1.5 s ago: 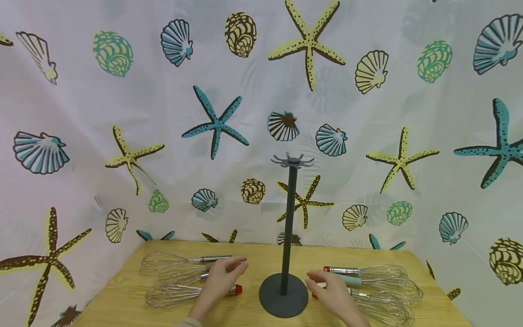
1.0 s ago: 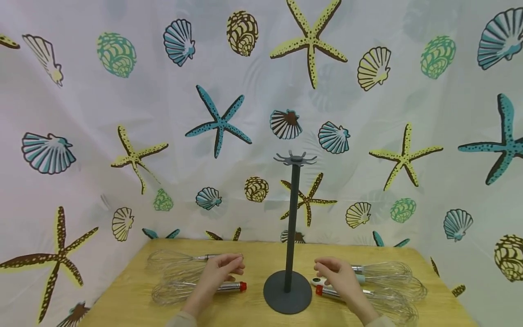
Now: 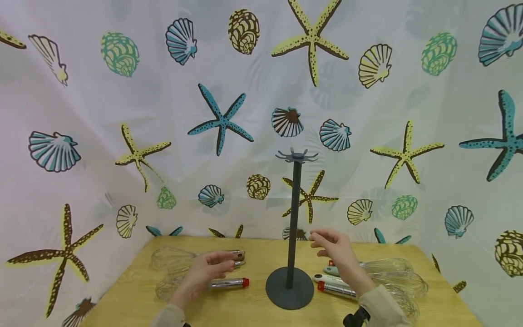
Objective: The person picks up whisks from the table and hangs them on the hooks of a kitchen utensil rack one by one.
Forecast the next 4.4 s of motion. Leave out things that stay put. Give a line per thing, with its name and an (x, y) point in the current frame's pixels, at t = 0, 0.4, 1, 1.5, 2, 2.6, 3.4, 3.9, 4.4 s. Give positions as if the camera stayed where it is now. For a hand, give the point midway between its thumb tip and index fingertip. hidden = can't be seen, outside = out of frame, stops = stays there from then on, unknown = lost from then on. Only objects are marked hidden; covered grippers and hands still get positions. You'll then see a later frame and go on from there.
left hand: (224, 248) (220, 249) (220, 250) (221, 252) (220, 257) (220, 263) (218, 270) (220, 271) (223, 258)
right hand: (293, 225) (291, 214) (291, 193) (294, 175) (299, 158) (294, 156) (291, 159) (295, 158) (297, 157)

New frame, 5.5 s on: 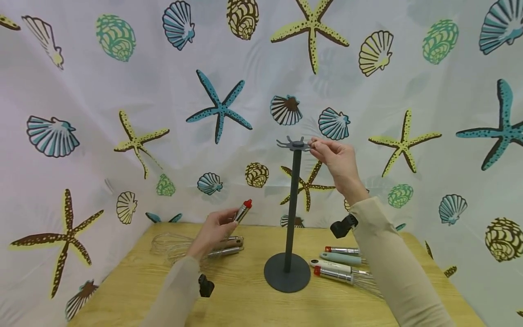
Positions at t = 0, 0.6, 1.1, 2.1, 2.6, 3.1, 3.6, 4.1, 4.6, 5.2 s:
steel whisk with red end cap: (226, 231) (239, 216) (242, 212) (252, 202) (257, 203) (261, 194) (268, 186) (273, 180) stops
left hand: (229, 209) (236, 196) (237, 191) (244, 182) (247, 179) (251, 172) (257, 164) (261, 158) (263, 156) (264, 155)

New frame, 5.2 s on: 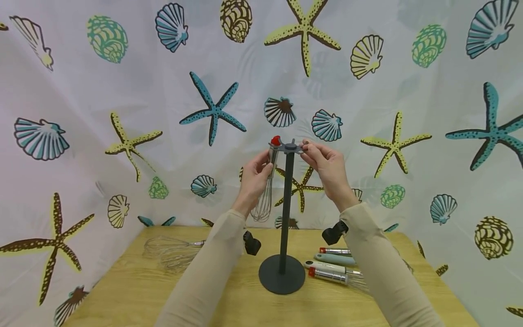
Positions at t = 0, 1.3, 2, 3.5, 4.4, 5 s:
steel whisk with red end cap: (268, 177) (273, 182) (275, 183) stops
left hand: (258, 157) (261, 161) (264, 163) (258, 173) (239, 188) (233, 193)

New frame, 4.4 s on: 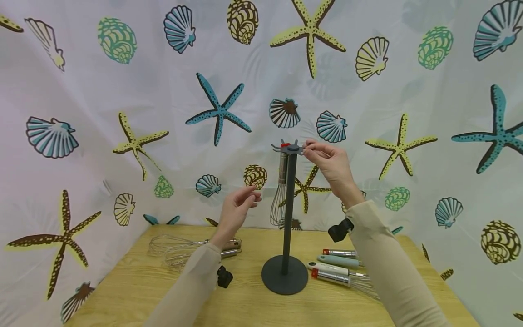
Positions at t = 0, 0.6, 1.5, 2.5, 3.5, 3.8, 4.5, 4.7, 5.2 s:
small all-steel whisk with hanging loop: (191, 259) (191, 259) (191, 259) (191, 259) (191, 259) (191, 259) (216, 256) (216, 257) (216, 264)
left hand: (244, 188) (237, 193) (228, 209) (218, 226) (218, 227) (218, 230) (216, 238) (217, 240) (216, 247)

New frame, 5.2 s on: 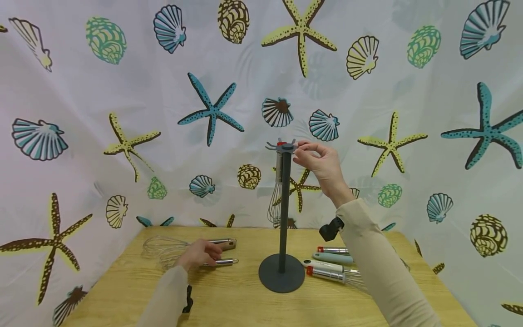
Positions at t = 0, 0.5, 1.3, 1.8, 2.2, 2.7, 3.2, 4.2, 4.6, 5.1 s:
small all-steel whisk with hanging loop: (203, 263) (203, 265) (212, 252) (217, 245) (223, 240) (228, 234) (232, 230) (235, 222) (237, 220) (241, 214)
left hand: (210, 248) (210, 253) (219, 237) (223, 227) (224, 222) (226, 214) (229, 210) (230, 199) (233, 197) (234, 193)

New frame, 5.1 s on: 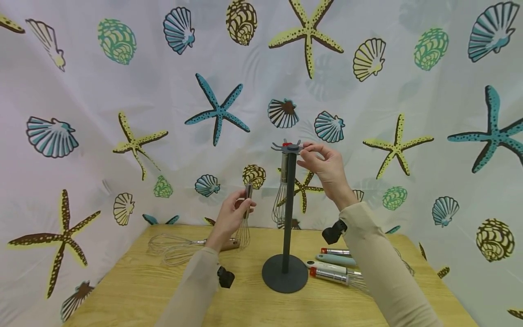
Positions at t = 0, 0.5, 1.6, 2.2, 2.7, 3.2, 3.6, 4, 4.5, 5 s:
small all-steel whisk with hanging loop: (246, 213) (251, 209) (261, 194) (264, 185) (264, 183) (267, 183) (273, 185) (274, 184) stops
left hand: (240, 192) (245, 190) (252, 176) (255, 165) (256, 162) (258, 163) (261, 167) (262, 168) (263, 169) (264, 177)

